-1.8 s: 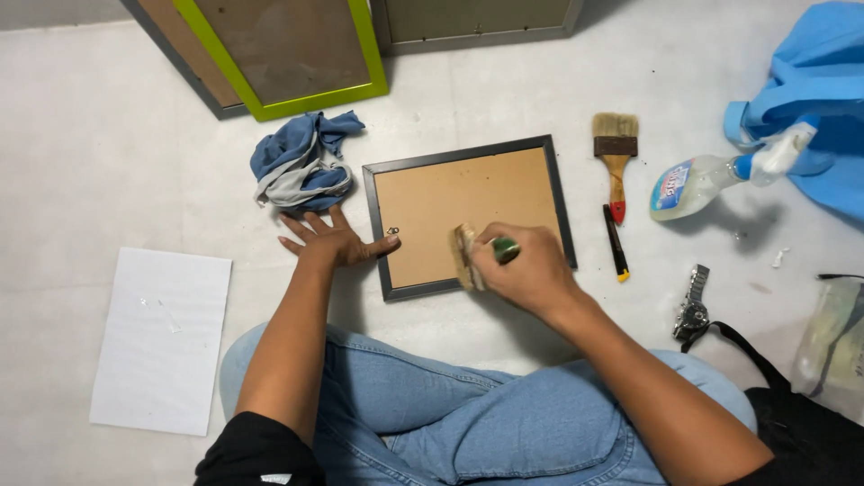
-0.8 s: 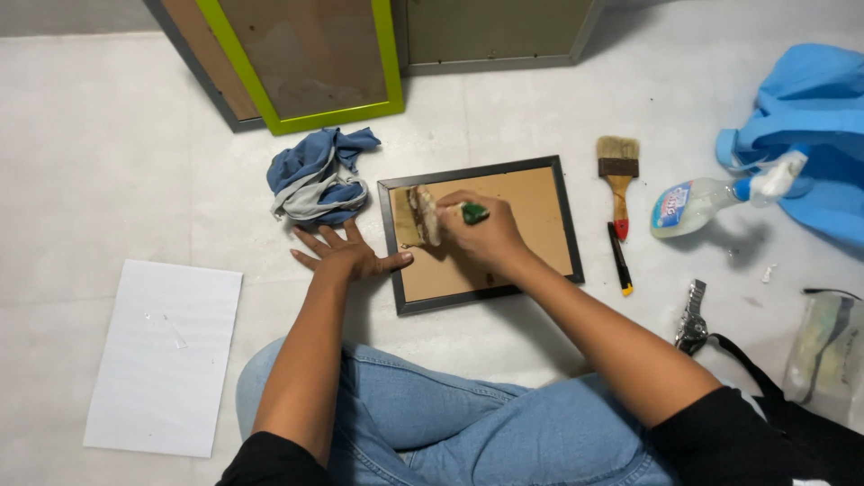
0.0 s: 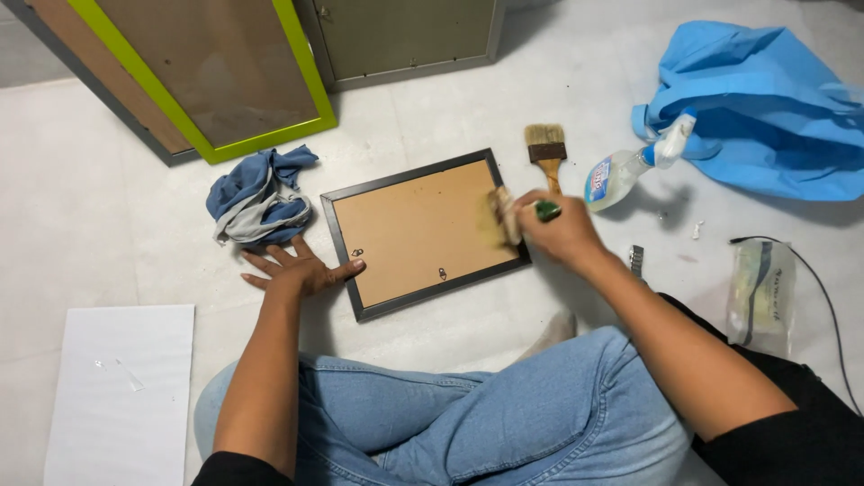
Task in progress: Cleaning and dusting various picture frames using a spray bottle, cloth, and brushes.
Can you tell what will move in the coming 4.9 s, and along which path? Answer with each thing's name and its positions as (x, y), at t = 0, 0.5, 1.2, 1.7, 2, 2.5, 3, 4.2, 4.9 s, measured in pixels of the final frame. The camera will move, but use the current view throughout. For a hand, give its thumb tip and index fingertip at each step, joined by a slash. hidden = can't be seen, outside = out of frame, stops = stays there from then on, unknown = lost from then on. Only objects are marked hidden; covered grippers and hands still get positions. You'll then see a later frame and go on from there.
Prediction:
pink picture frame with black and brown back: (425, 234) (425, 234) (425, 234) (425, 234) (425, 234) (425, 234) (423, 229) (429, 174) (418, 193)
wide paintbrush with green-tipped handle: (510, 216) (481, 235) (478, 244) (543, 160) (547, 155) (547, 168) stops
left hand: (364, 257)/(296, 235) (361, 257)/(293, 236) (366, 256)/(298, 234) (365, 253)/(296, 231) (362, 253)/(290, 232) (353, 256)/(287, 237) (354, 221)/(317, 234) (295, 202)/(293, 178) (290, 200)/(309, 212)
right hand: (523, 216)/(518, 211) (496, 230)/(494, 225) (484, 232)/(480, 227) (536, 201)/(532, 190) (533, 209)/(525, 191) (482, 221)/(490, 190) (473, 216)/(494, 184) (538, 163)/(527, 152) (520, 207)/(512, 184)

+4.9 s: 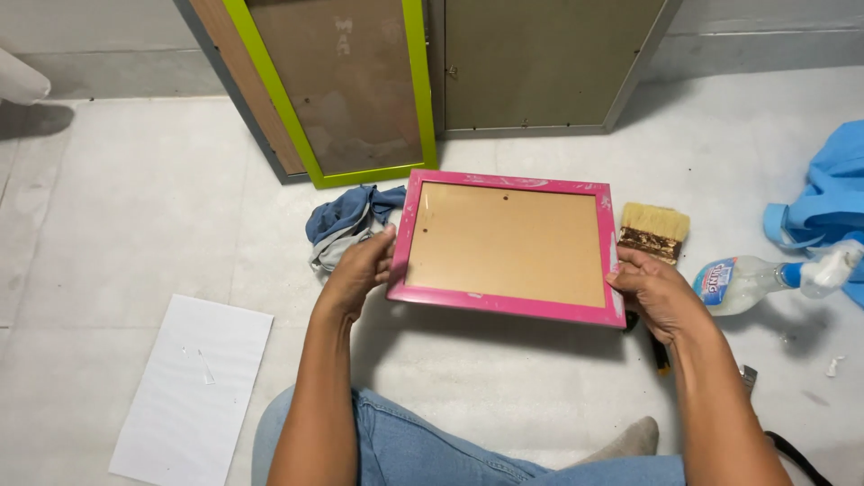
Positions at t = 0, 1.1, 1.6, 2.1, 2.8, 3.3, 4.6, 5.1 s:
pink picture frame with black and brown back: (508, 246) (502, 289) (485, 280) (485, 280) (504, 268) (510, 270) (501, 273) (514, 273)
blue and grey cloth: (346, 227) (356, 222) (555, 271) (553, 279) (489, 295) (443, 294) (557, 282) (463, 275)
left hand: (389, 232)/(400, 244) (357, 241)/(321, 215) (479, 276)/(490, 250) (507, 261)/(507, 262) (411, 267)/(410, 261) (412, 270)/(413, 257) stops
right hand: (613, 281)/(606, 253) (587, 288)/(597, 270) (578, 284)/(543, 246) (559, 303)/(540, 241) (500, 328)/(488, 295) (452, 316)/(438, 293) (564, 297)/(556, 272) (475, 284)/(467, 260)

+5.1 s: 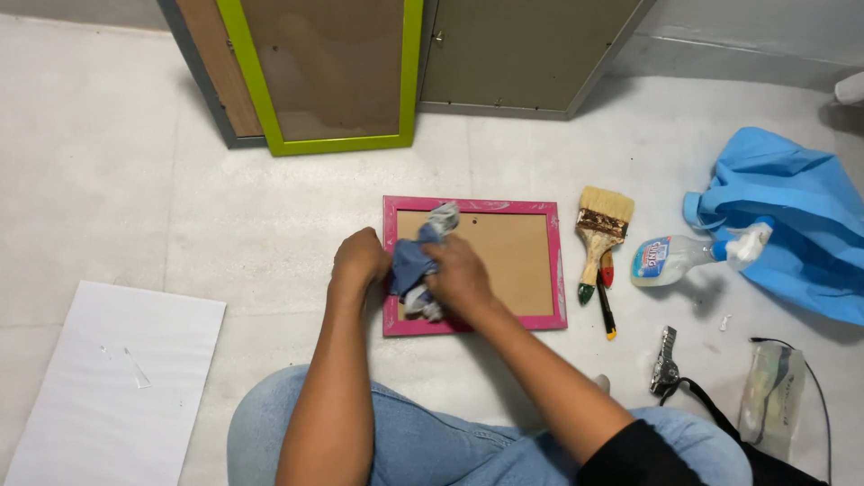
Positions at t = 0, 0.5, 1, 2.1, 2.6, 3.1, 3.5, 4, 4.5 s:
pink picture frame with black and brown back: (475, 265) (471, 261) (464, 259) (471, 266) (473, 265) (471, 274) (467, 274) (463, 271) (488, 278)
blue and grey cloth: (421, 265) (436, 233) (397, 281) (464, 262) (428, 249) (424, 216) (542, 217) (533, 331) (467, 328)
left hand: (379, 262)/(375, 249) (378, 260)/(373, 246) (376, 258)/(366, 246) (390, 250)/(375, 243) (394, 248)/(375, 244) (391, 238)/(364, 213) (393, 239)/(365, 217) (411, 235)/(374, 213) (473, 323)/(461, 278)
right hand: (438, 275)/(430, 250) (448, 245)/(445, 223) (416, 308)/(408, 293) (480, 281)/(471, 263) (437, 264)/(429, 242) (439, 234)/(430, 224) (557, 238)/(549, 232) (546, 326)/(538, 297) (512, 313)/(513, 282)

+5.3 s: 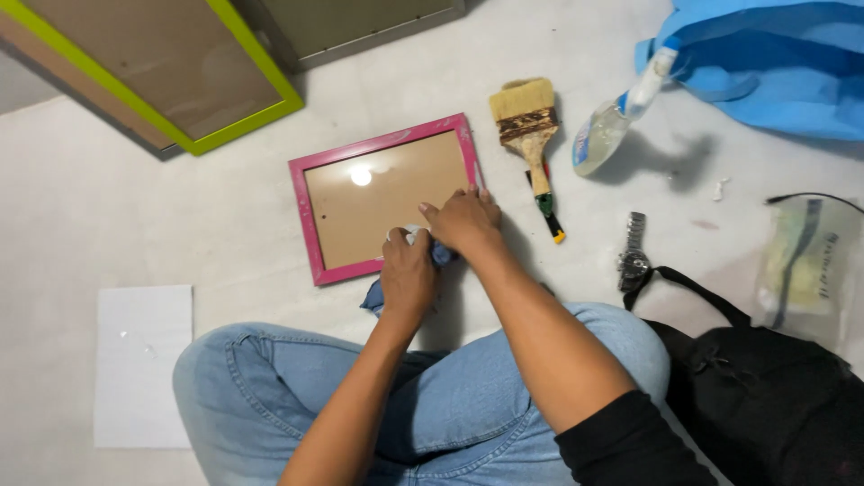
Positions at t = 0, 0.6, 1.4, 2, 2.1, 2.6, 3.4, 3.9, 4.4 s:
pink picture frame with black and brown back: (389, 198) (395, 193) (391, 196) (394, 195) (394, 191) (398, 190) (393, 197) (401, 202) (411, 193)
blue and grey cloth: (405, 267) (333, 272) (309, 252) (315, 220) (330, 206) (391, 171) (407, 210) (401, 244) (372, 238)
left hand: (423, 255)/(425, 242) (320, 258)/(316, 239) (294, 236)/(299, 219) (307, 190)/(301, 178) (327, 178)/(325, 168) (440, 145)/(445, 132) (484, 188)/(478, 172) (429, 249)/(424, 229) (400, 212)/(395, 196)
right hand: (427, 206)/(462, 194) (438, 232)/(465, 190) (446, 220)/(461, 192) (447, 221)/(462, 189) (447, 217)/(461, 188) (448, 218)/(463, 197) (477, 140)/(490, 136) (447, 187)/(459, 194) (473, 204)/(469, 193)

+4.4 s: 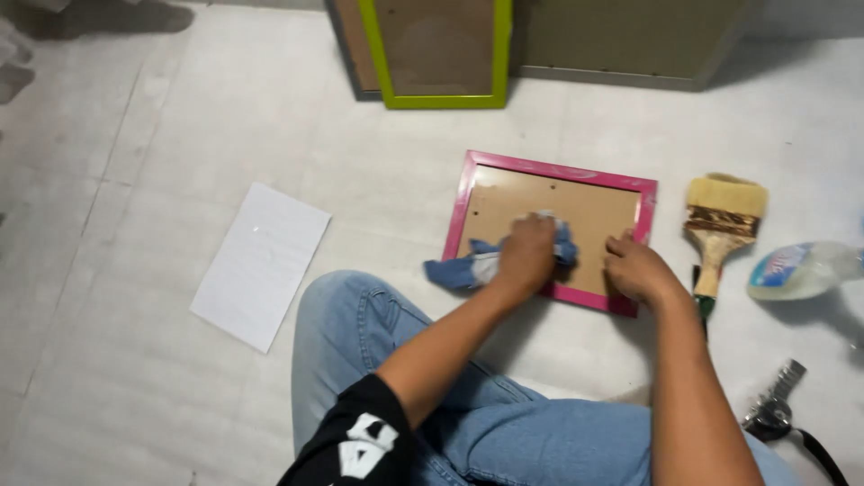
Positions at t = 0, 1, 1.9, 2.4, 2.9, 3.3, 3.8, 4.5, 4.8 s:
pink picture frame with black and brown back: (551, 229) (526, 230) (530, 230) (533, 234) (527, 232) (528, 229) (552, 229) (537, 231) (537, 228)
blue and grey cloth: (502, 257) (552, 219) (501, 269) (477, 203) (550, 215) (518, 263) (513, 260) (610, 282) (609, 277)
left hand: (542, 245)/(543, 228) (596, 195)/(599, 188) (506, 275)/(515, 260) (481, 189)/(482, 182) (589, 201)/(592, 194) (517, 274)/(527, 253) (529, 246)/(518, 227) (454, 204)/(442, 208) (463, 202)/(448, 206)
right hand: (609, 265)/(602, 253) (586, 280)/(591, 262) (591, 280)/(592, 246) (589, 281)/(592, 247) (583, 274)/(583, 260) (584, 272)/(587, 246) (560, 231)/(561, 223) (599, 247)/(611, 252) (602, 242)/(613, 250)

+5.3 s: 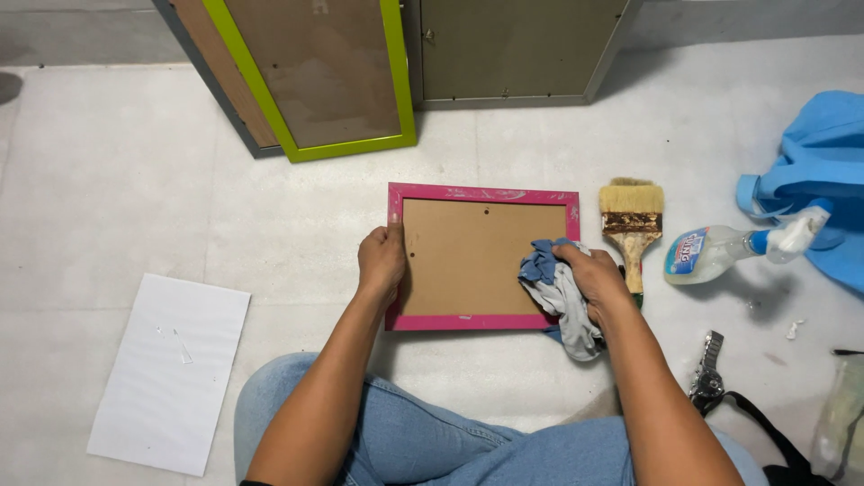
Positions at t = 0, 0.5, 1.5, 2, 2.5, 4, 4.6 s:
pink picture frame with black and brown back: (483, 257) (482, 231) (475, 238) (472, 245) (469, 245) (479, 255) (479, 255)
blue and grey cloth: (558, 294) (587, 271) (605, 307) (613, 310) (521, 260) (408, 238) (309, 218)
left hand: (394, 218)/(406, 243) (309, 220)/(363, 234) (380, 265)/(373, 217) (392, 249)/(378, 226) (395, 255)/(378, 247) (395, 221)/(387, 206) (379, 228)/(367, 230)
right hand: (553, 253)/(561, 259) (652, 203)/(600, 214) (579, 260)/(579, 241) (587, 266)/(604, 268) (541, 253)/(546, 217) (592, 258)/(618, 248) (625, 250)/(641, 237)

